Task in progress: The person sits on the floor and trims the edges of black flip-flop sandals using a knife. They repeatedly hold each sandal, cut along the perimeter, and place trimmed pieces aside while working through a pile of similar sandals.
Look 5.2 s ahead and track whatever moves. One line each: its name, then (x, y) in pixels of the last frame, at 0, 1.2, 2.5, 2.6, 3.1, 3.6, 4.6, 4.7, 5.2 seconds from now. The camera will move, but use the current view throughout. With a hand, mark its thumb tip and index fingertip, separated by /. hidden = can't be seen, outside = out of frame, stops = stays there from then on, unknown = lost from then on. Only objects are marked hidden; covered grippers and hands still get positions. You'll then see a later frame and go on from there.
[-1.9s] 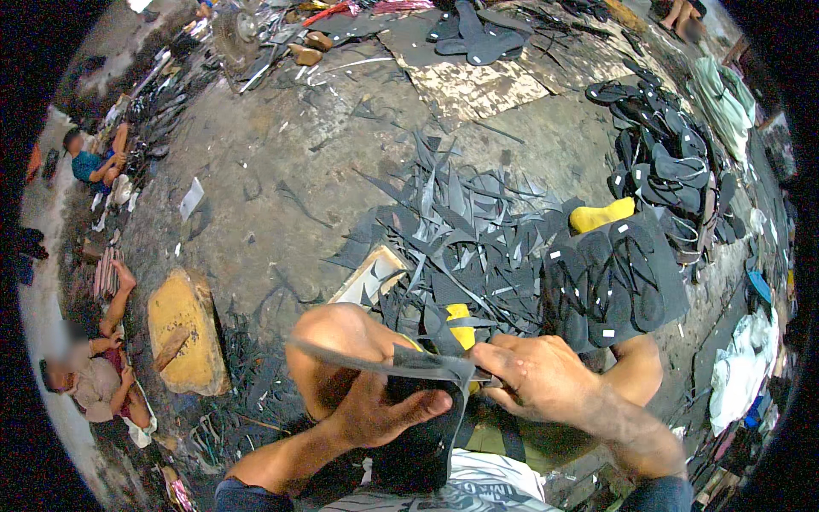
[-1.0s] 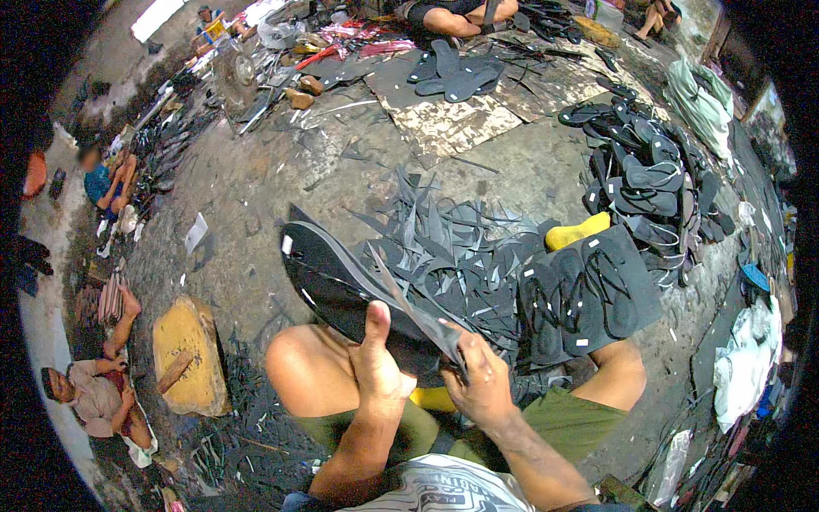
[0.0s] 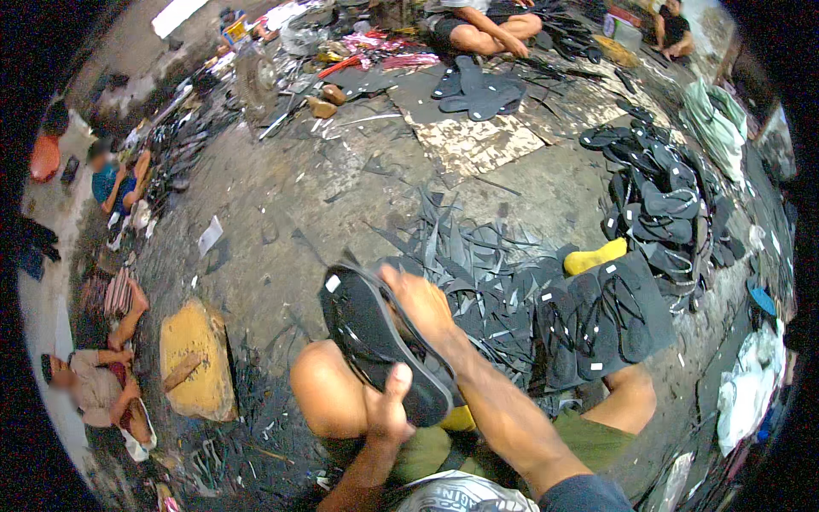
long knife with wooden handle: (381, 284) (393, 379) (447, 363) (447, 365) (472, 318) (675, 303) hidden hidden (469, 287)
black flip-flop: (381, 343) (418, 421) (441, 373) (440, 373) (464, 361) (694, 209) hidden hidden hidden
black flip-flop: (558, 337) (558, 337) (558, 337) (558, 337) (558, 337) (556, 331) (484, 331) (484, 329) (463, 327)
black flip-flop: (592, 325) (592, 325) (592, 325) (592, 325) (592, 325) (588, 315) (525, 314) (524, 313) (512, 316)
black flip-flop: (626, 311) (626, 311) (626, 311) (626, 311) (626, 311) (618, 296) (561, 296) (558, 296) (544, 303)
left hand: (393, 368)/(386, 343) (413, 413)/(398, 383) (405, 377)/(427, 367) (402, 378)/(426, 368) (415, 373)/(441, 358) (566, 348)/(539, 355) (485, 338)/(494, 351) (486, 337)/(496, 349) (446, 347)/(461, 365)
right hand: (386, 300)/(388, 283) (453, 400)/(442, 377) (478, 396)/(479, 376) (473, 395)/(475, 376) (466, 343)/(456, 367) (653, 321)/(656, 309) (515, 380)/(526, 377) (507, 373)/(514, 362) (483, 298)/(488, 301)

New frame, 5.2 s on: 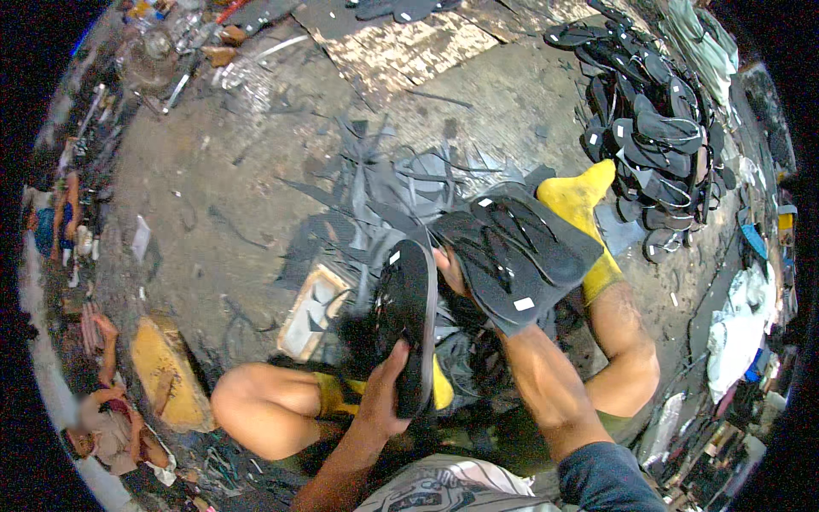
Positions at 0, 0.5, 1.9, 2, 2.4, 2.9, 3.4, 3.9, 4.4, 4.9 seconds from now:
long knife with wooden handle: (416, 241) (368, 346) (325, 461) (407, 424) (402, 363) (367, 393) (352, 415) (267, 280) (346, 361) (353, 430)
black flip-flop: (406, 326) (342, 472) outside outside (311, 429) (324, 411) (321, 420) (335, 416) (341, 505) outside
left hand: (393, 340)/(417, 354) (297, 401)/(317, 372) (369, 474)/(378, 437) (301, 479)/(356, 423) (324, 424)/(346, 382) (340, 426)/(363, 394) (345, 444)/(369, 403) (370, 443)/(379, 402) (330, 442)/(349, 413) (348, 478)/(351, 444)
right hand: (435, 254)/(443, 254) (397, 440)/(406, 401) (417, 464)/(399, 436) (449, 464)/(440, 424) (449, 423)/(446, 400) (439, 427)/(426, 409) (412, 431)/(395, 411) (275, 293)/(270, 273) (378, 463)/(379, 419) (424, 443)/(405, 424)

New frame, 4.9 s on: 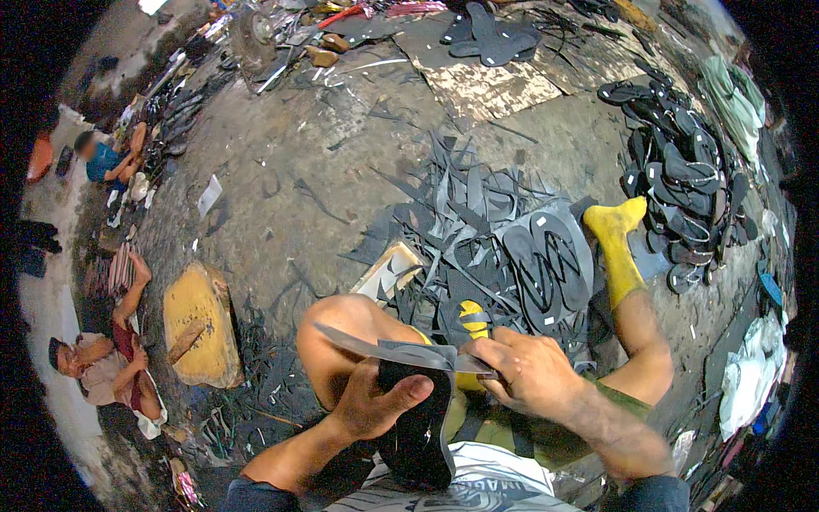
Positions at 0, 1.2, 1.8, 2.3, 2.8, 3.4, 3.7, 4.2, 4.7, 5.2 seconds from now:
long knife with wooden handle: (422, 360) (541, 346) (449, 327) (685, 248) (622, 308) (549, 310) (525, 330) (480, 237) (507, 222) (467, 361)
black flip-flop: (416, 416) (392, 323) (399, 310) (671, 191) hidden hidden hidden hidden hidden hidden
black flip-flop: (530, 273) (530, 273) (530, 273) (530, 273) (520, 259) (506, 289) (494, 297) (481, 298) (478, 329) (417, 405)
black flip-flop: (562, 261) (562, 261) (562, 261) (562, 261) (559, 245) (548, 252) (539, 256) (550, 245) stops
left hand: (425, 381)/(424, 363) (326, 370)/(383, 299) (436, 341)/(424, 322) (500, 280)/(503, 284) (526, 260)/(513, 258) (509, 267)/(507, 286) (500, 281)/(496, 291) (489, 294)/(481, 295) (440, 326)/(454, 311) (416, 349)/(429, 340)
right hand: (483, 381)/(474, 355) (516, 361)/(510, 302) (480, 360)/(475, 328) (669, 238)/(650, 245) (605, 333)/(607, 321) (557, 346)/(573, 347) (528, 333)/(534, 328) (493, 264)/(493, 254) (485, 284)/(497, 275) (494, 388)/(492, 362)

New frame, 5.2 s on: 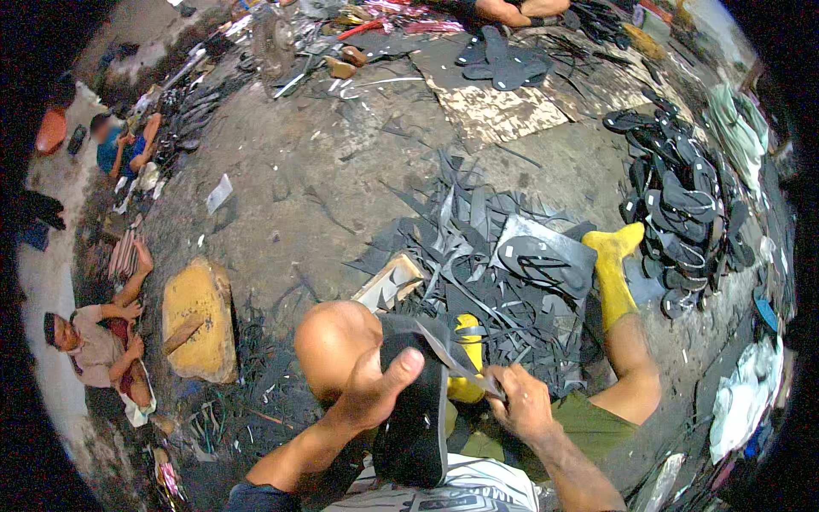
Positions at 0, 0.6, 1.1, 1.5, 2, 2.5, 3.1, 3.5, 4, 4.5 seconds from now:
long knife with wooden handle: (461, 370) (419, 391) (526, 320) (473, 366) (410, 278) (479, 370) (686, 261) (666, 308) (659, 375) (625, 223)
black flip-flop: (412, 403) (440, 426) (412, 291) (401, 310) (396, 296) (414, 283) (431, 303) (397, 287) (380, 272) (400, 250)
left hand: (414, 350)/(427, 345) (466, 426)/(469, 403) (308, 385)/(379, 287) (408, 329)/(421, 313) (411, 334)/(424, 312) (395, 309)/(417, 281) (378, 295)/(492, 274) (379, 283)/(497, 263) (331, 275)/(421, 224) (387, 250)/(411, 242)
right hand: (485, 398)/(485, 372) (488, 391)/(480, 375) (517, 370)/(524, 312) (490, 397)/(487, 366) (439, 313)/(435, 282) (458, 390)/(472, 356) (635, 243)/(581, 263) (581, 304)/(568, 313) (583, 364)/(569, 356) (549, 283)/(557, 279)

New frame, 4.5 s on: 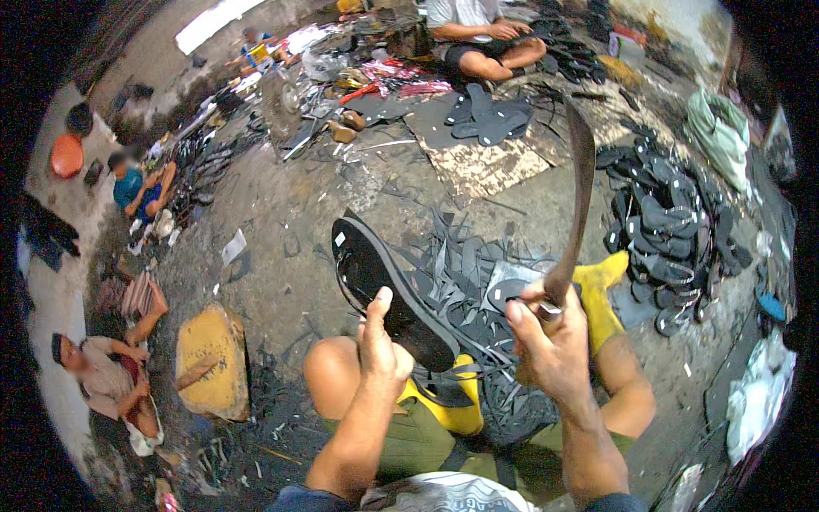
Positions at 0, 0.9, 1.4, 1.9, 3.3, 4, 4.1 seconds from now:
long knife with wooden handle: (569, 250) (429, 296) (515, 264) (455, 313) (408, 338) (475, 393) (473, 396)
black flip-flop: (390, 292) (417, 323) (387, 335) (426, 371) (409, 427) (399, 346) (397, 348)
left hand: (381, 293)/(401, 287) (422, 321)/(425, 312) (367, 340)/(421, 319) (357, 335)/(378, 310) (403, 404)/(414, 384) (401, 348)/(414, 335) (398, 351)/(410, 338)
right hand: (507, 307)/(516, 304) (445, 333)/(453, 305) (486, 302)/(489, 292) (435, 381)/(447, 356) (422, 364)/(420, 343) (489, 423)/(494, 405) (491, 428)/(493, 411)

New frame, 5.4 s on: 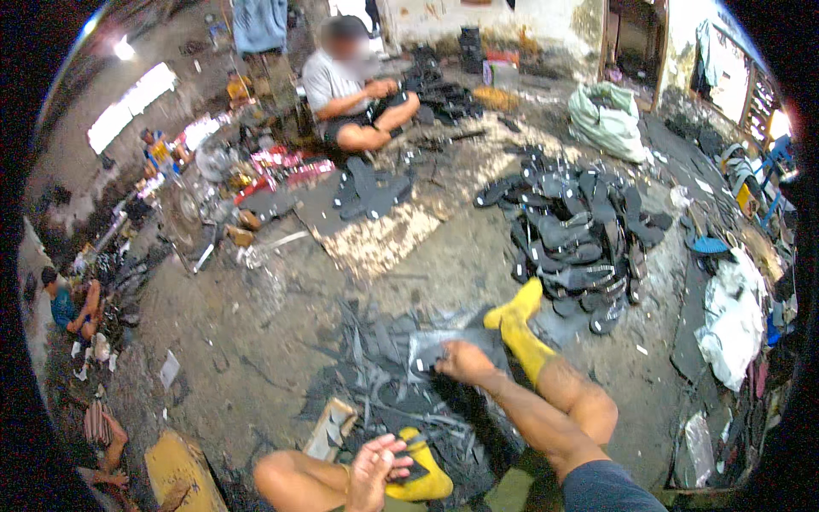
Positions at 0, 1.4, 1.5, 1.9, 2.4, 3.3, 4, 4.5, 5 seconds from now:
long knife with wooden handle: hidden (412, 460) (415, 462) (343, 435) (322, 360) (423, 496) (340, 492) (455, 401) (432, 465)
black flip-flop: (450, 360) (307, 430) (308, 438) (313, 445) (332, 456) (363, 511) outside (389, 479) (338, 454)
left hand: (384, 454)/(385, 440) (307, 434)/(319, 425) (312, 440)/(319, 427) (338, 458)/(327, 436) (367, 485)/(346, 455) (314, 471)/(329, 462) (378, 504)/(375, 492) (267, 498)/(335, 453) (352, 471)/(359, 455)
right hand: (439, 364)/(447, 351) (454, 485)/(444, 469) (457, 483)/(447, 467) (382, 459)/(375, 440) (324, 367)/(321, 349) (447, 508)/(438, 493) (391, 482)/(390, 475) (446, 433)/(417, 402) (456, 481)/(440, 457)

